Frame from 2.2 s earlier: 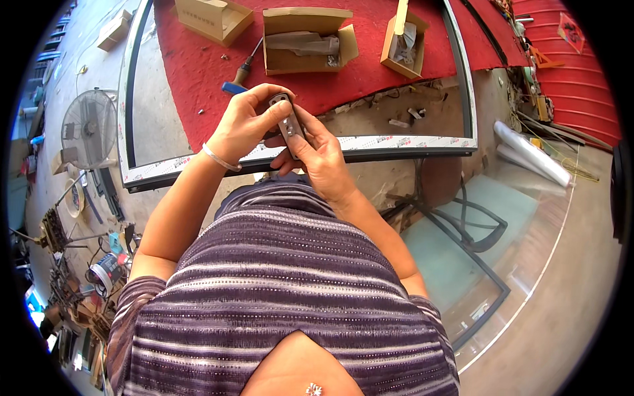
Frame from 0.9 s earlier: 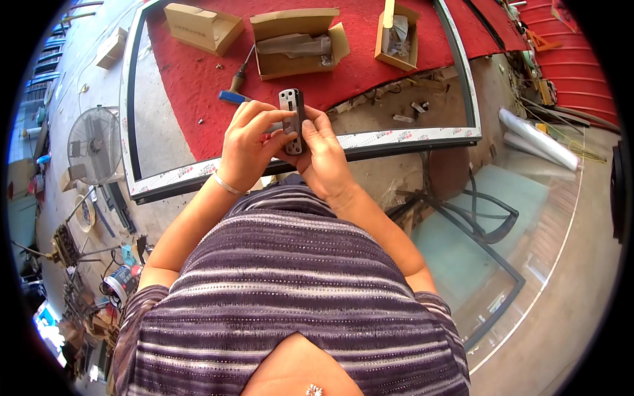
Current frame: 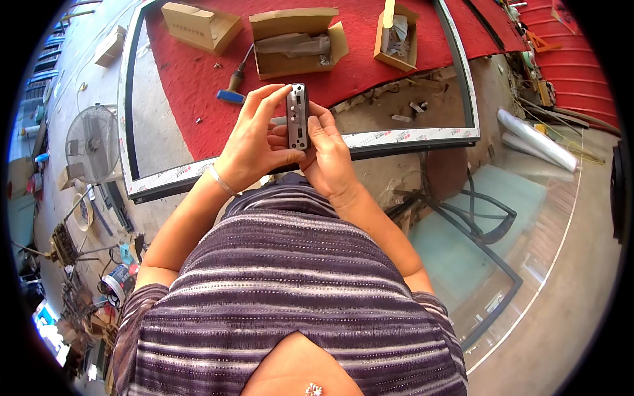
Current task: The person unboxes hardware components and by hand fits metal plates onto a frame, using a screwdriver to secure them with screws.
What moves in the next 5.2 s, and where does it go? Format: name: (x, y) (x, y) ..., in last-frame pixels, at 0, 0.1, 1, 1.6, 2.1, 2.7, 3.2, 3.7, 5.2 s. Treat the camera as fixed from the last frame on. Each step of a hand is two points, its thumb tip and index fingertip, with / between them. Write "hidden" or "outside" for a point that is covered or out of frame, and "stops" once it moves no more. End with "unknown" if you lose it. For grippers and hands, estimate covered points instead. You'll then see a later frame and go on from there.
black window handle with metal plate: (297, 117) (296, 118) (349, 131) (332, 177) (315, 163) (318, 163) (317, 163) (316, 169) (329, 165)
left hand: (297, 153)/(290, 83) (299, 153)/(287, 85) (322, 130)/(333, 93) (299, 157)/(303, 133) (299, 154)/(301, 129) (298, 153)/(300, 127) (293, 163)/(306, 152) (305, 170)/(309, 166) (333, 158)/(330, 152)
right hand: (314, 114)/(300, 100) (314, 114)/(300, 99) (361, 130)/(353, 120) (337, 177)/(338, 172) (322, 153)/(322, 152) (322, 160)/(326, 151) (323, 156)/(327, 149) (319, 162)/(324, 152) (216, 73)/(218, 67)

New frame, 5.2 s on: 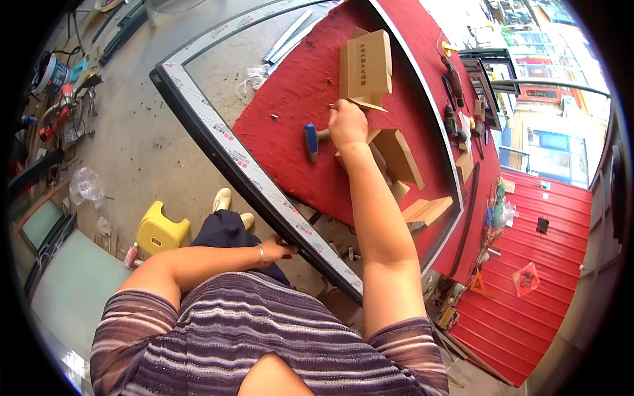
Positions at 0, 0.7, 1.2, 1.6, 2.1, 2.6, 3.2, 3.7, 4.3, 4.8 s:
black window handle with metal plate: (288, 247) (289, 244) (286, 244) (284, 245) (283, 242) (278, 239) (277, 238) (279, 240) (285, 245) (286, 239)
blue T-handle screwdriver: (323, 135) (323, 135) (323, 135) (325, 135) (332, 136) (335, 151) (337, 151) (331, 149) (378, 209) (368, 306)
small silver screw: (331, 106) hidden hidden hidden (363, 115) (345, 119) (340, 117) (337, 119) (390, 156) (374, 278)
left hand: (298, 246)/(298, 238) (298, 246)/(298, 239) (296, 249)/(295, 238) (296, 248)/(296, 240) (294, 244)/(292, 237) (288, 241)/(288, 238) (288, 241)/(288, 237) (289, 240)/(289, 233) (288, 235)/(292, 231) (292, 232)/(295, 223)
right hand: (327, 109)/(332, 107) (326, 103)/(337, 105) (354, 114)/(359, 116) (370, 127)/(368, 129) (376, 113)/(374, 113) (342, 119)/(344, 119) (336, 120)/(339, 120) (329, 122)/(335, 122) (368, 174)/(370, 173) (362, 291)/(364, 287)

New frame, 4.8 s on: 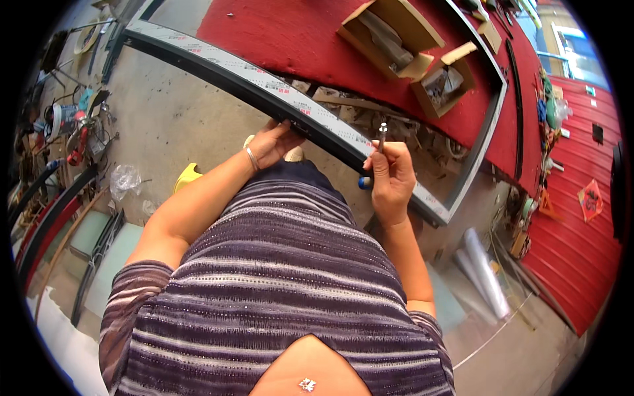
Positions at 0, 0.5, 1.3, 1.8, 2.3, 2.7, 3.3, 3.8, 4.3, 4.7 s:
blue T-handle screwdriver: (377, 161) (350, 188) (341, 180) (340, 177) (364, 170) (379, 165) (372, 148) (376, 147) stops
small silver screw: (383, 127) (351, 157) (326, 148) (315, 143) hidden hidden hidden hidden hidden hidden
left hand: (288, 117)/(295, 111) (287, 116)/(293, 109) (287, 121)/(293, 111) (288, 121)/(295, 114) (294, 121)/(300, 112) (301, 122)/(307, 114) (305, 121)/(309, 113) (312, 123)/(314, 115) stops
right hand: (374, 150)/(374, 143) (347, 180)/(349, 177) (338, 173)/(339, 167) (328, 162)/(331, 158) (332, 152)/(332, 149) (339, 153)/(340, 149) (329, 139)/(333, 139) (336, 136)/(337, 137) stops

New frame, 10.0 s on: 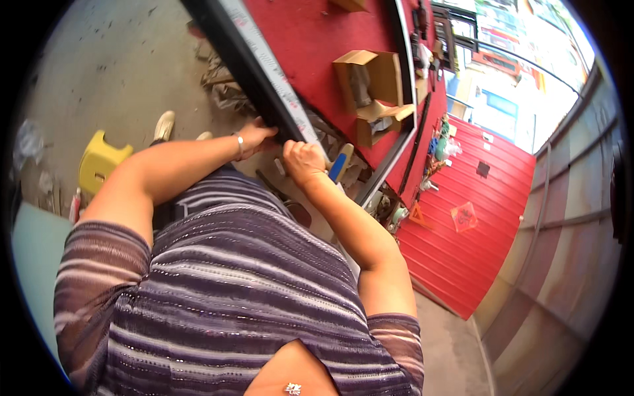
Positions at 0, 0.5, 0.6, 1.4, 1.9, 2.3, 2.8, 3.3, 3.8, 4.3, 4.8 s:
blue T-handle screwdriver: (327, 163) (328, 160) (322, 158) (342, 191) (312, 206) (318, 183) (315, 183) (315, 186) (316, 190) (292, 176) (287, 172)
small silver screw: (324, 12) (324, 12) (324, 12) (324, 12) (312, 1) (303, 138) (277, 132) (291, 148) (285, 154) (272, 135) (268, 134)
left hand: (277, 127)/(276, 117) (276, 124)/(276, 115) (273, 124)/(274, 116) (265, 100)/(254, 106) outside (301, 135)/(299, 134) (272, 124)/(275, 129) (288, 139)/(286, 144) (281, 148)/(271, 148) (266, 128)/(263, 131) (249, 116)/(254, 106)
right hand: (291, 149)/(296, 150) (291, 146)/(294, 146) (287, 147)/(290, 145) (355, 166)/(350, 171) (326, 179)/(318, 178) (313, 177)/(312, 175) (307, 175)/(306, 172) (308, 178)/(307, 174) (302, 178)/(304, 178) (283, 161)/(284, 163) (278, 158)/(281, 160)

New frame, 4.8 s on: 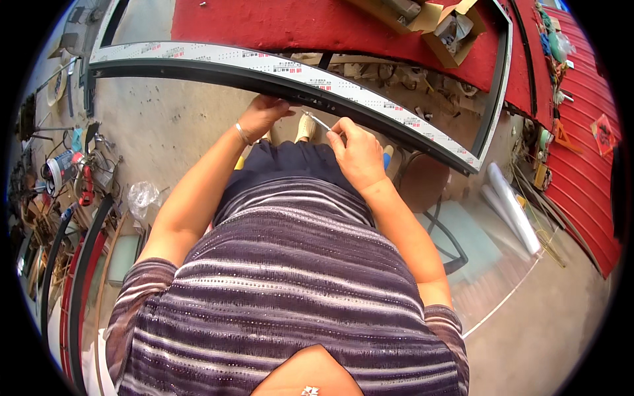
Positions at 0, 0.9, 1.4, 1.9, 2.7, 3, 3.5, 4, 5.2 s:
blue T-handle screwdriver: (350, 144) (354, 138) (354, 140) (355, 135) (347, 100) (358, 100) (368, 101) (369, 97) (375, 102)
left hand: (288, 101)/(293, 87) (293, 105)/(296, 90) (297, 108)/(303, 94) (292, 117)/(308, 98) (304, 118)/(320, 97) (309, 117)/(320, 98) (314, 112)/(321, 99) stops
right hand: (331, 133)/(338, 133) (329, 128)/(338, 127) (329, 127)/(338, 126) (324, 118)/(331, 118) (311, 102)/(316, 101) (319, 97)/(325, 98) (328, 98)/(332, 99) (329, 96)/(332, 98) (335, 99)/(338, 100)

